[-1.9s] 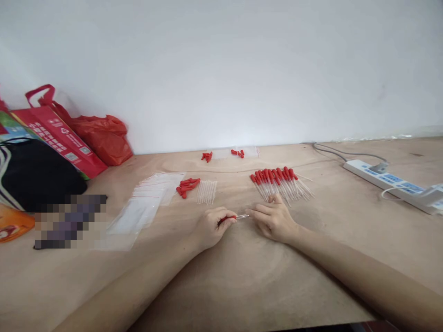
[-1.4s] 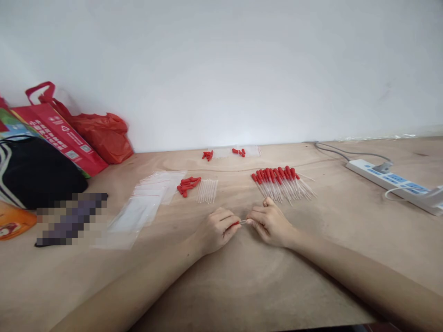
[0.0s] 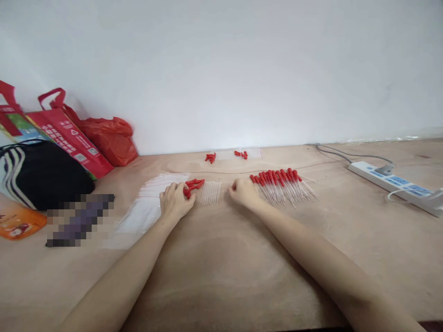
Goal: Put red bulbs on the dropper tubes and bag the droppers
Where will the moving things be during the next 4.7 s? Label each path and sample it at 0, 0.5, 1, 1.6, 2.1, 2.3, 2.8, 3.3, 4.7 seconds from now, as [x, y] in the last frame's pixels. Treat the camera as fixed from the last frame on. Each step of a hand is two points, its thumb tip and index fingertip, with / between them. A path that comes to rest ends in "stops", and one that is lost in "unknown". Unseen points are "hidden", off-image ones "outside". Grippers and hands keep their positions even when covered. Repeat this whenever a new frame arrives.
red rubber bulb: hidden [187, 194] [192, 191] [231, 211] [233, 212] [233, 215] [233, 219] [235, 224] hidden
clear glass dropper tube: hidden [216, 193] [225, 180] [246, 209] [245, 212] [245, 215] [247, 217] [246, 222] hidden
left hand: [193, 194]/[188, 192] [190, 195]/[186, 190] [192, 190]/[195, 182] [235, 214]/[236, 213] [236, 214]/[240, 213] [237, 216]/[239, 218] [239, 220]/[241, 222] [242, 225]/[242, 227] [196, 191]/[191, 187]
right hand: [232, 189]/[234, 191] [216, 192]/[219, 189] [225, 185]/[225, 188] [257, 213]/[249, 212] [255, 216]/[248, 215] [256, 216]/[247, 215] [259, 216]/[249, 217] [250, 221]/[248, 225] [239, 184]/[240, 183]

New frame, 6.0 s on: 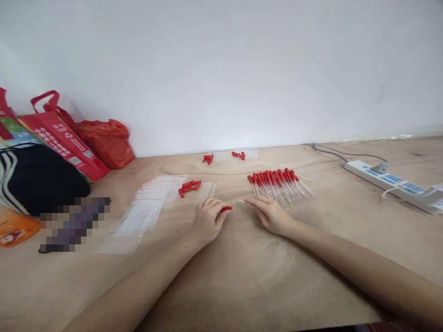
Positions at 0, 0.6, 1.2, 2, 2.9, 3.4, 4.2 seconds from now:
red rubber bulb: [226, 208] [228, 211] [230, 217] [232, 217] [281, 182] hidden hidden
clear glass dropper tube: [244, 202] [241, 211] [241, 217] [240, 217] hidden hidden hidden
left hand: [228, 211]/[230, 210] [231, 213]/[233, 213] [233, 219]/[235, 221] [235, 218]/[236, 220] [191, 192]/[189, 189] [190, 193]/[185, 190] [172, 197]/[176, 190]
right hand: [254, 208]/[243, 202] [249, 215]/[242, 215] [249, 217]/[245, 218] [243, 219]/[241, 221] [278, 182]/[278, 180] [214, 193]/[219, 195] [228, 196]/[228, 189]

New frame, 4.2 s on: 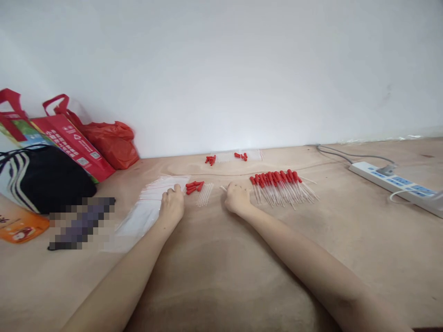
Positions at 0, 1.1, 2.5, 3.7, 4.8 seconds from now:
red rubber bulb: hidden [235, 211] [236, 218] [245, 182] [236, 183]
clear glass dropper tube: [224, 189] [246, 210] [246, 218] [251, 191] [244, 195]
left hand: [175, 197]/[180, 190] [236, 213]/[241, 212] [238, 219]/[240, 222] [206, 192]/[203, 187] [203, 184]/[205, 185]
right hand: [231, 196]/[230, 190] [254, 214]/[248, 213] [255, 217]/[251, 221] [252, 191]/[249, 184] [210, 196]/[214, 194]

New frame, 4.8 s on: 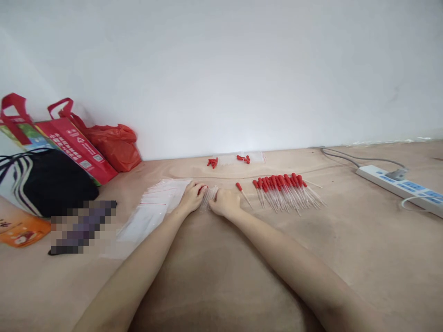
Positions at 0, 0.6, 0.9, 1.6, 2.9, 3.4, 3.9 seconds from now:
red rubber bulb: [239, 186] [238, 186] [249, 179] stops
clear glass dropper tube: [247, 199] [242, 194] hidden hidden [256, 191] stops
red rubber bulb: hidden hidden hidden [218, 188] [230, 211] [231, 211] [234, 220]
clear glass dropper tube: hidden hidden hidden hidden [246, 206] [244, 210] [247, 217]
left hand: [205, 187]/[207, 188] [227, 189]/[227, 189] [231, 189]/[230, 185] [216, 190]/[219, 184] [234, 213]/[234, 212] [234, 213]/[237, 213] [239, 222]/[239, 223]
right hand: [213, 200]/[217, 198] [240, 199]/[244, 197] [251, 199]/[254, 198] [256, 197]/[257, 197] [256, 210]/[252, 213] [253, 213]/[249, 216] [256, 217]/[255, 221]

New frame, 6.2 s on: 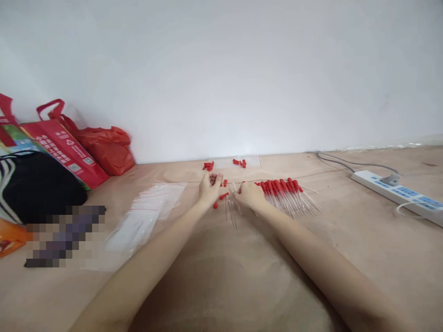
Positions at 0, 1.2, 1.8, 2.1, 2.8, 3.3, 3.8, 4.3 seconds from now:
red rubber bulb: [213, 179] [226, 225] [228, 232] [226, 234] [229, 224] [250, 187] [236, 193] hidden
clear glass dropper tube: [235, 188] [239, 225] [241, 231] [241, 232] [238, 225] [254, 197] [242, 203] hidden
left hand: [221, 174]/[219, 177] [229, 225]/[233, 225] [233, 231]/[236, 234] [235, 236]/[236, 236] [235, 228]/[235, 219] [211, 208]/[206, 197] [218, 189]/[215, 189] [228, 177]/[228, 177]
right hand: [236, 191]/[240, 194] [253, 230]/[243, 228] [257, 229]/[247, 227] [255, 232]/[247, 233] [248, 227]/[249, 230] [254, 194]/[254, 193] [241, 193]/[245, 195] [240, 196]/[239, 198]

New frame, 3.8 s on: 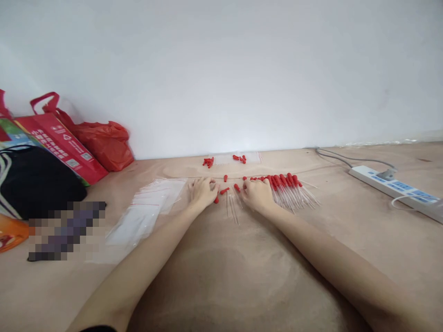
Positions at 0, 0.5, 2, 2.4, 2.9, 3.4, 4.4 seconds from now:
red rubber bulb: [226, 178] [226, 171] [231, 218] [234, 225] [233, 227] [254, 185] hidden
clear glass dropper tube: hidden [235, 188] [242, 218] [243, 224] [241, 226] [259, 194] hidden
left hand: [219, 184]/[216, 185] [229, 173]/[228, 173] [235, 221]/[235, 221] [236, 225]/[237, 228] [237, 228]/[238, 230] [219, 205]/[216, 196] [225, 189]/[222, 190]
right hand: [242, 188]/[245, 190] [241, 191]/[240, 193] [255, 220]/[242, 217] [256, 223]/[244, 223] [249, 226]/[242, 227] [255, 190]/[253, 186] [233, 207]/[237, 208]

